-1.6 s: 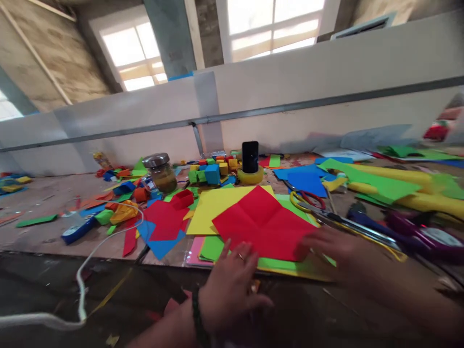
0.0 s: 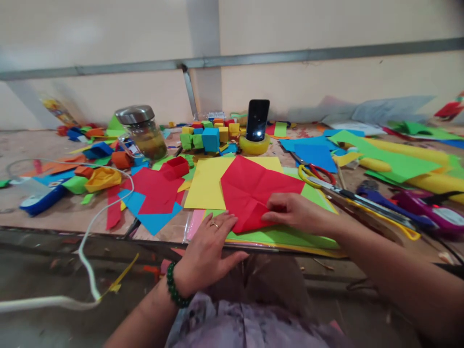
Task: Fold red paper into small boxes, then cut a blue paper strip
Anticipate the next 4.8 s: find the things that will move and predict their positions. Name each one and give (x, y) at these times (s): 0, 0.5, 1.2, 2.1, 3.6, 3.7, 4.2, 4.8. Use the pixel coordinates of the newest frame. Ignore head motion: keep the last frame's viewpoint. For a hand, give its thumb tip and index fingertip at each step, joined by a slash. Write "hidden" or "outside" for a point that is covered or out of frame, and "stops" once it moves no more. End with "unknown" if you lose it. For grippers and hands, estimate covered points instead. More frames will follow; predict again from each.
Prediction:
left hand: (245, 252)/(238, 220) (236, 250)/(241, 225) (235, 250)/(242, 227) (235, 252)/(241, 226) (234, 249)/(242, 228) (235, 249)/(242, 227) (236, 253)/(245, 228) (241, 255)/(245, 228)
right hand: (261, 217)/(274, 221) (256, 208)/(268, 212) (256, 207)/(267, 212) (255, 206)/(267, 212) (256, 207)/(267, 211) (256, 207)/(267, 211) (257, 205)/(267, 209) (248, 213)/(249, 217)

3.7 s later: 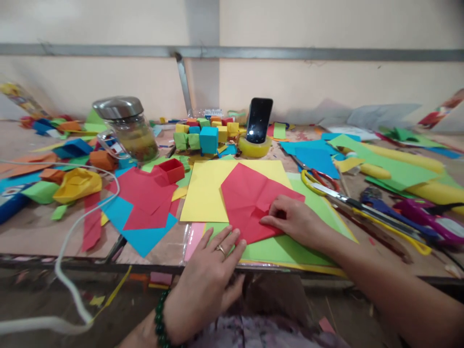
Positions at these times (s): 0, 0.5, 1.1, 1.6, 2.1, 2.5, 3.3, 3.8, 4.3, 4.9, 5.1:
red square paper sheet: (253, 200) (254, 200) (256, 201) (258, 201) (260, 204) (258, 205) (255, 205) (250, 209) (254, 205) (260, 204) (263, 209)
left hand: (240, 270)/(248, 243) (242, 275)/(251, 244) (248, 277)/(251, 244) (246, 275)/(251, 244) (244, 274)/(250, 244) (240, 281)/(245, 251) (239, 281)/(243, 250) (235, 282)/(243, 252) (234, 279)/(242, 252) (232, 256)/(226, 242) (236, 238)/(229, 219)
right hand: (260, 217)/(272, 221) (262, 216)/(272, 220) (254, 226)/(253, 230) (253, 233)/(256, 219) (295, 228)/(292, 215) (280, 227)/(275, 225) (277, 236)/(299, 236) (260, 229)/(278, 235) (259, 240)/(281, 240) (311, 203)/(296, 198) (306, 226)/(296, 226)

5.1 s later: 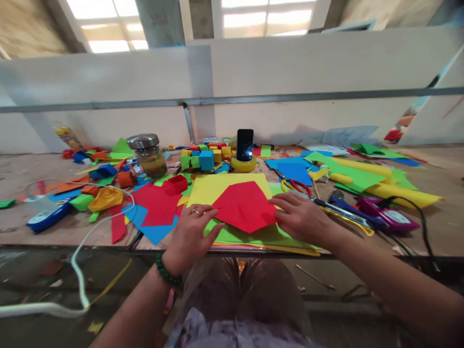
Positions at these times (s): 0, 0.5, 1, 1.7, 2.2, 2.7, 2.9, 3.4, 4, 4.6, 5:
left hand: (223, 224)/(219, 213) (232, 255)/(229, 231) (226, 256)/(225, 230) (223, 255)/(231, 236) (224, 255)/(230, 236) (224, 254)/(231, 236) (224, 254)/(231, 236) (234, 252)/(231, 246) (235, 250)/(240, 232) stops
right hand: (277, 217)/(272, 219) (254, 233)/(255, 235) (243, 217)/(257, 219) (244, 217)/(255, 221) (243, 216)/(254, 220) (244, 216)/(255, 219) stops

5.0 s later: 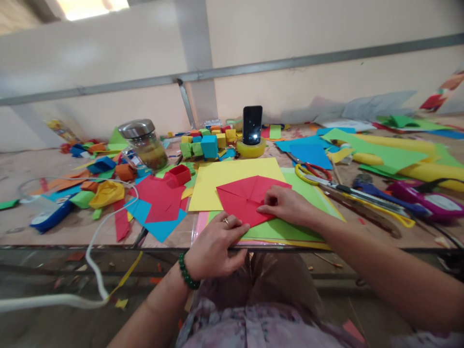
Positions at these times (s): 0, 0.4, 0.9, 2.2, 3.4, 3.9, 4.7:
red square paper sheet: (249, 198) (249, 198) (250, 197) (249, 199) (247, 201) (257, 203) (236, 208)
left hand: (246, 250)/(253, 228) (246, 248)/(252, 227) (246, 247)/(254, 231) (252, 261)/(253, 232) (245, 264)/(246, 232) (242, 254)/(243, 232) (239, 248)/(240, 230)
right hand: (257, 208)/(268, 208) (257, 208)/(268, 208) (252, 224)/(259, 224) (260, 221)/(269, 220) (255, 223)/(276, 220) (300, 189)/(291, 175) (272, 224)/(262, 227)

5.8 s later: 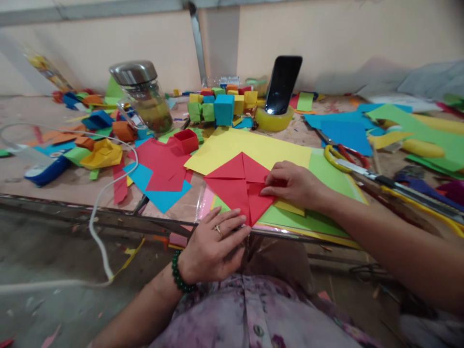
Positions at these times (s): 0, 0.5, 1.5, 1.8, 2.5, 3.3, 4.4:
left hand: (240, 245)/(253, 231) (241, 250)/(253, 232) (245, 247)/(257, 227) (245, 248)/(258, 228) (261, 246)/(258, 231) (257, 217)/(262, 221) (254, 220)/(262, 223)
right hand: (259, 190)/(267, 190) (258, 188)/(267, 190) (258, 190)/(267, 189) (258, 189)/(267, 189) (258, 190)/(266, 187) (263, 197)/(263, 179) (288, 182)/(310, 187)

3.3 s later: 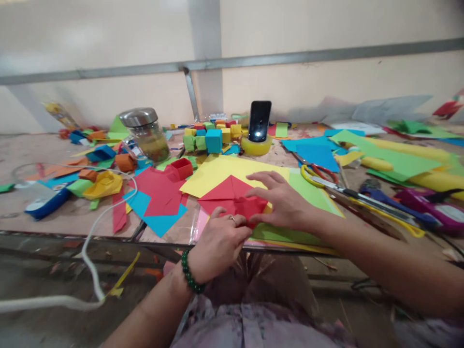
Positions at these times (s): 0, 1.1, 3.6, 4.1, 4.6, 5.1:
red square paper sheet: (233, 199) (235, 199) (237, 213) (237, 212) (236, 208) (232, 205)
left hand: (247, 233)/(252, 238) (244, 237)/(252, 239) (241, 267)/(246, 237) (240, 263)/(247, 238) (242, 244)/(244, 227) (237, 241)/(241, 241)
right hand: (251, 214)/(249, 198) (273, 200)/(291, 202) unknown

